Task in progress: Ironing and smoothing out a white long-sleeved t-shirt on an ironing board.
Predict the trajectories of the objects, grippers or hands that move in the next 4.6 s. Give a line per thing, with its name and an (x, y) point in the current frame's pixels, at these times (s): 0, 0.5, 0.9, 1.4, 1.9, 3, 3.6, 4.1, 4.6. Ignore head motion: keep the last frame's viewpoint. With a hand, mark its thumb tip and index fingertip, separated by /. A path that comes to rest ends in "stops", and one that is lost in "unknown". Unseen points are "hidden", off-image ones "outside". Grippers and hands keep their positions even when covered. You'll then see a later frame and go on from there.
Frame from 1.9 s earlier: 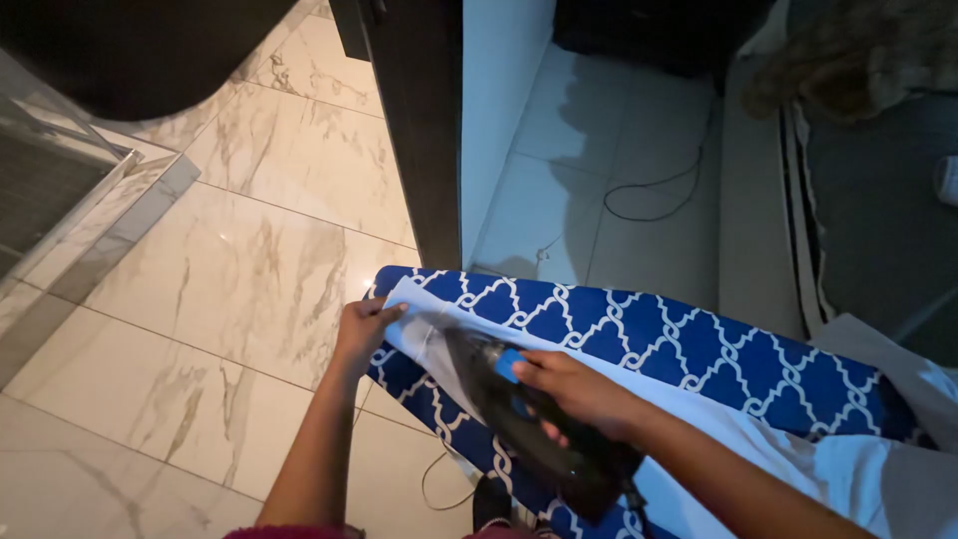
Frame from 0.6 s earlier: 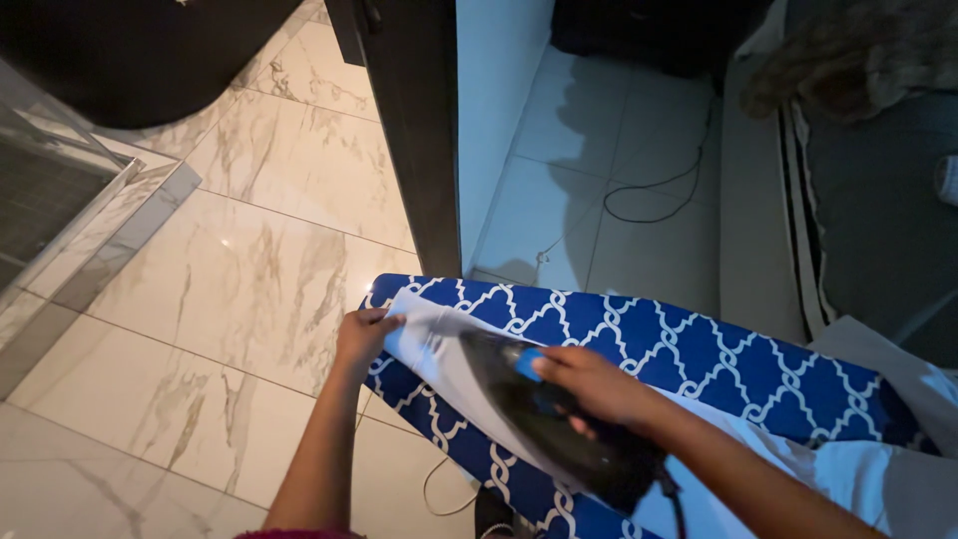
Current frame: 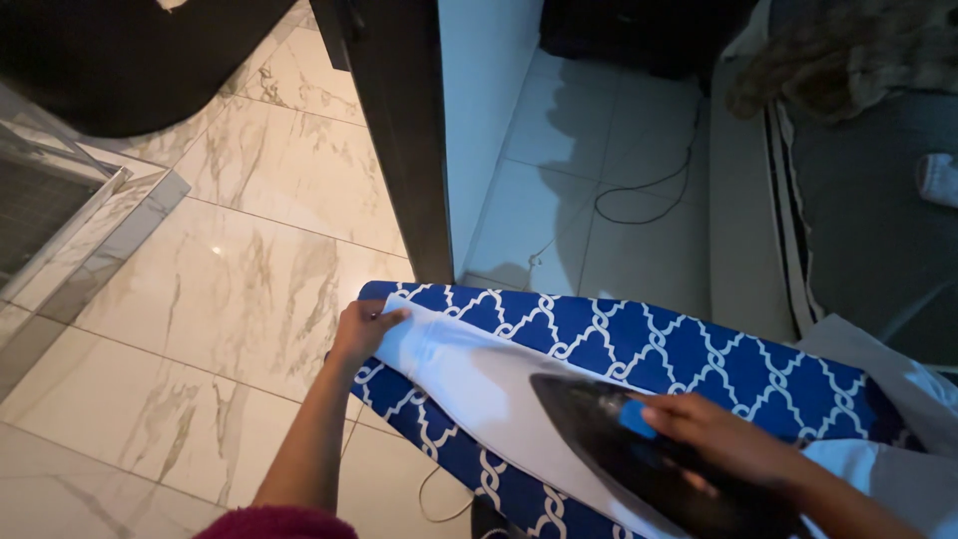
black steam iron with blue buttons: (659, 461) (549, 399) (542, 394) (550, 397) (560, 399) (604, 409) (536, 378) (611, 452) (530, 422)
left hand: (407, 313)/(400, 313) (402, 314)/(386, 306) (397, 318)/(395, 311) (397, 315)/(396, 308) (393, 311)/(394, 307) (387, 312)/(387, 308) (391, 312)/(393, 307) (390, 311)/(391, 307) (396, 340)/(394, 307)
right hand: (647, 408)/(633, 417) (521, 340)/(517, 359) (512, 338)/(508, 359) (522, 338)/(517, 359) (535, 338)/(529, 359) (581, 353)/(574, 366) (508, 319)/(503, 335) (579, 405)/(562, 406) (499, 370)/(491, 388)

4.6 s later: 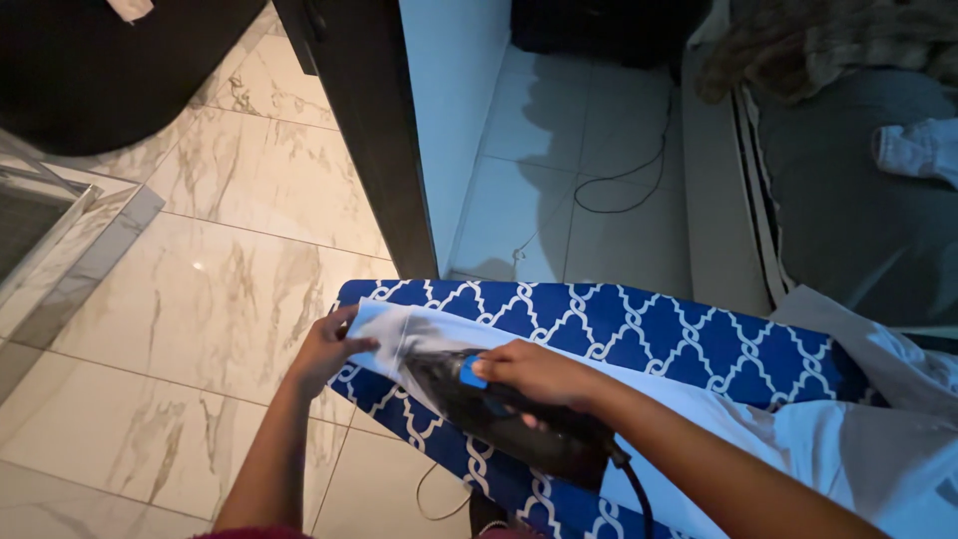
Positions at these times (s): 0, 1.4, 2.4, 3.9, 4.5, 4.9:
black steam iron with blue buttons: (512, 413) (716, 458) (589, 421) (711, 487) (728, 488) (751, 459)
white long-sleeved t-shirt: (756, 449) (756, 449) (756, 449) (756, 449) outside outside
left hand: (377, 343)/(374, 311) (531, 392)/(529, 344) (479, 357)/(482, 321) (799, 421)/(763, 406) (846, 426)/(857, 408) (841, 413)/(861, 407)
right hand: (478, 365)/(472, 383) (705, 400)/(689, 412) (573, 359)/(570, 386) (781, 502)/(764, 494) (780, 498)/(774, 496) (831, 451)/(813, 441)

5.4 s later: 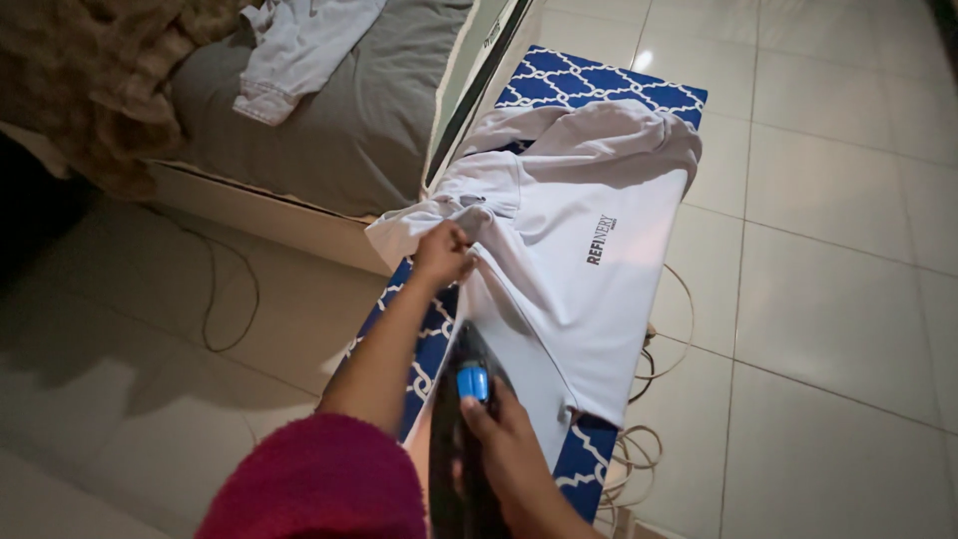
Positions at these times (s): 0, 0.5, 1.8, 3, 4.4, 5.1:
black steam iron with blue buttons: (467, 442) (487, 446) (452, 471) (533, 502) (540, 420) (512, 373)
white long-sleeved t-shirt: (557, 243) (565, 242) (569, 269) (569, 269) (576, 248) (555, 255)
left hand: (473, 257)/(461, 243) (487, 245)/(496, 252) (365, 332)/(391, 333) (442, 481)/(429, 418) (485, 252)/(505, 251) (455, 303)/(458, 300)
right hand: (466, 398)/(475, 384) (469, 394)/(463, 383) (430, 381)/(433, 386) (533, 415)/(528, 418) (536, 354)/(528, 355) (502, 301)/(499, 312)

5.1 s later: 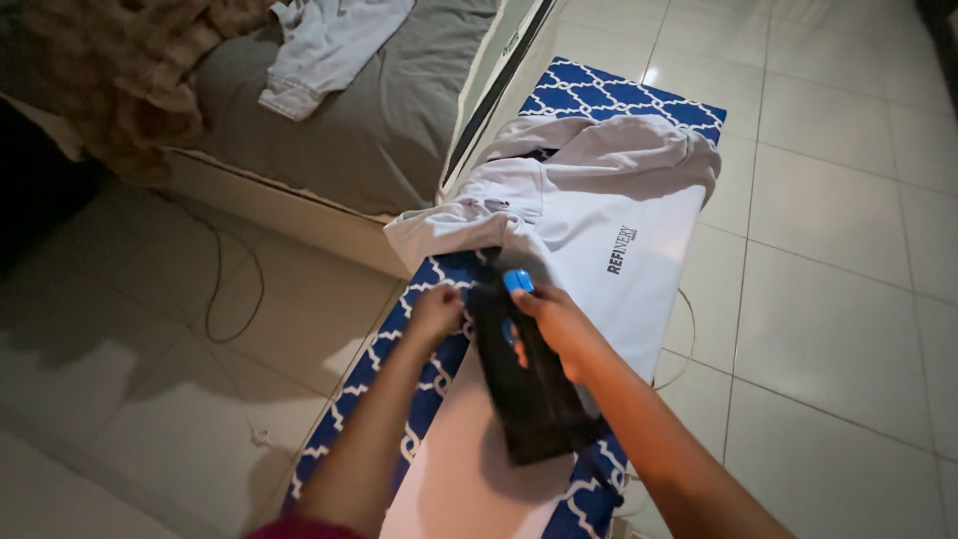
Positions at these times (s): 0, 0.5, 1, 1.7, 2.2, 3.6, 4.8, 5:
black steam iron with blue buttons: (524, 362) (526, 403) (511, 399) (524, 386) (506, 327) (524, 348) outside outside
left hand: (462, 302)/(464, 298) (458, 378)/(446, 385) (445, 374)/(445, 374) (467, 341)/(451, 351) (436, 345)/(437, 354) (449, 385)/(442, 373) outside outside
right hand: (516, 293)/(512, 304) (515, 336)/(509, 340) (500, 331)/(495, 339) (516, 312)/(510, 320) (485, 256)/(485, 269) (504, 275)/(506, 292) outside outside

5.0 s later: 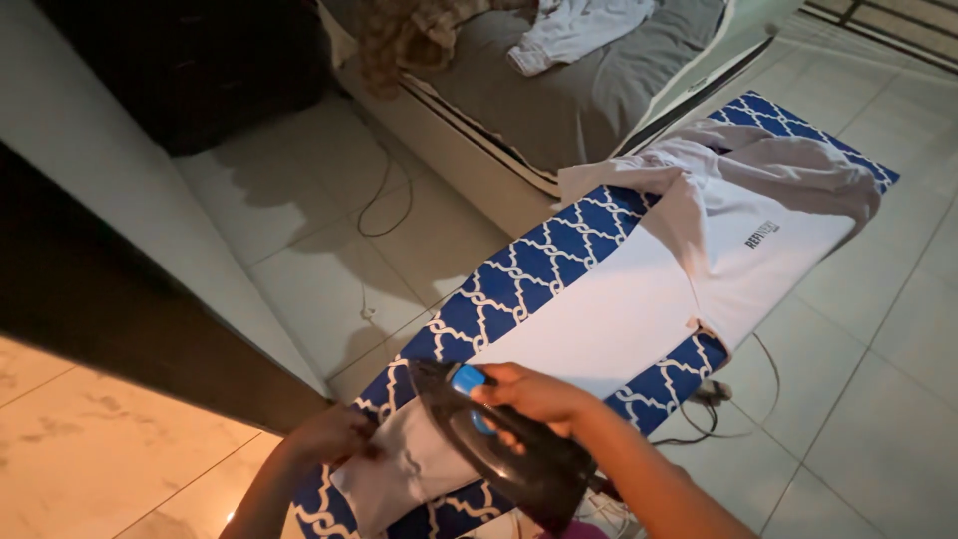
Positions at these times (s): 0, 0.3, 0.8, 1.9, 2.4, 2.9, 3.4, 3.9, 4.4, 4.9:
black steam iron with blue buttons: (497, 440) (484, 444) (465, 428) (632, 254) (738, 195) (871, 153) (832, 108) (807, 144) (798, 124) (798, 124)
left hand: (377, 453)/(364, 450) (376, 455)/(374, 451) (369, 457)/(369, 444) (457, 287)/(452, 279) (643, 168)/(634, 160) (768, 124)/(760, 121) (750, 125)/(744, 120) (724, 124)/(720, 119) (675, 136)/(672, 133) (548, 256)/(542, 249)
right hand: (477, 392)/(456, 377) (454, 400)/(432, 386) (429, 384)/(420, 386) (636, 210)/(635, 228) (811, 136)/(788, 168) outside/(930, 137) (924, 97)/(877, 107) (878, 146)/(846, 144) (919, 135)/(902, 138) (655, 203)/(646, 196)

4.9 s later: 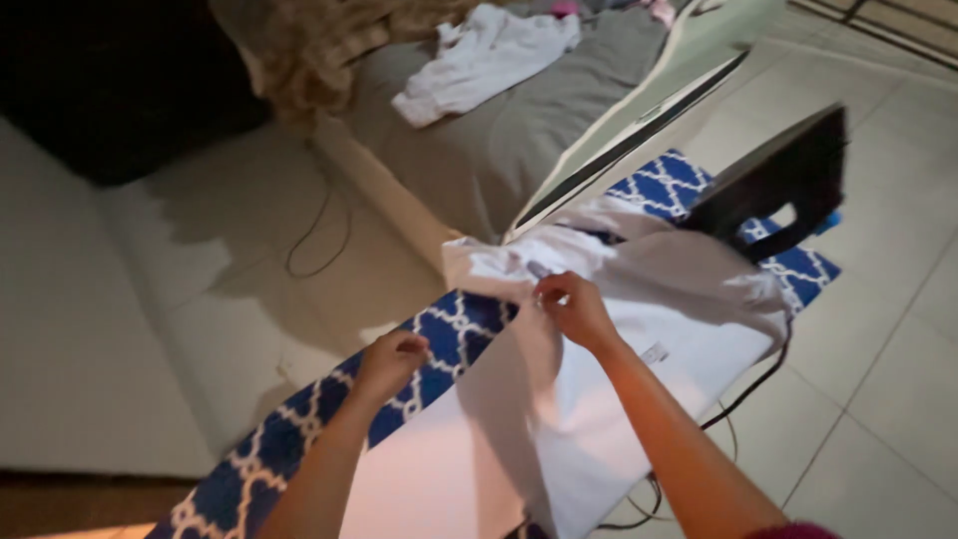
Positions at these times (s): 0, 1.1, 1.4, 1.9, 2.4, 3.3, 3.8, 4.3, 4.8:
white long-sleeved t-shirt: (621, 352) (546, 378) (493, 436) outside outside outside (326, 526) (338, 530) (334, 517)
left hand: (428, 354)/(425, 344) outside outside outside outside (153, 502)/(157, 501) (95, 537)/outside outside outside
right hand: (548, 303)/(539, 294) (479, 327)/(479, 322) (429, 361)/(423, 351) (250, 473)/(267, 457) outside (337, 381)/(348, 372) (443, 321)/(443, 318) (491, 304)/(490, 300) (455, 323)/(450, 298)

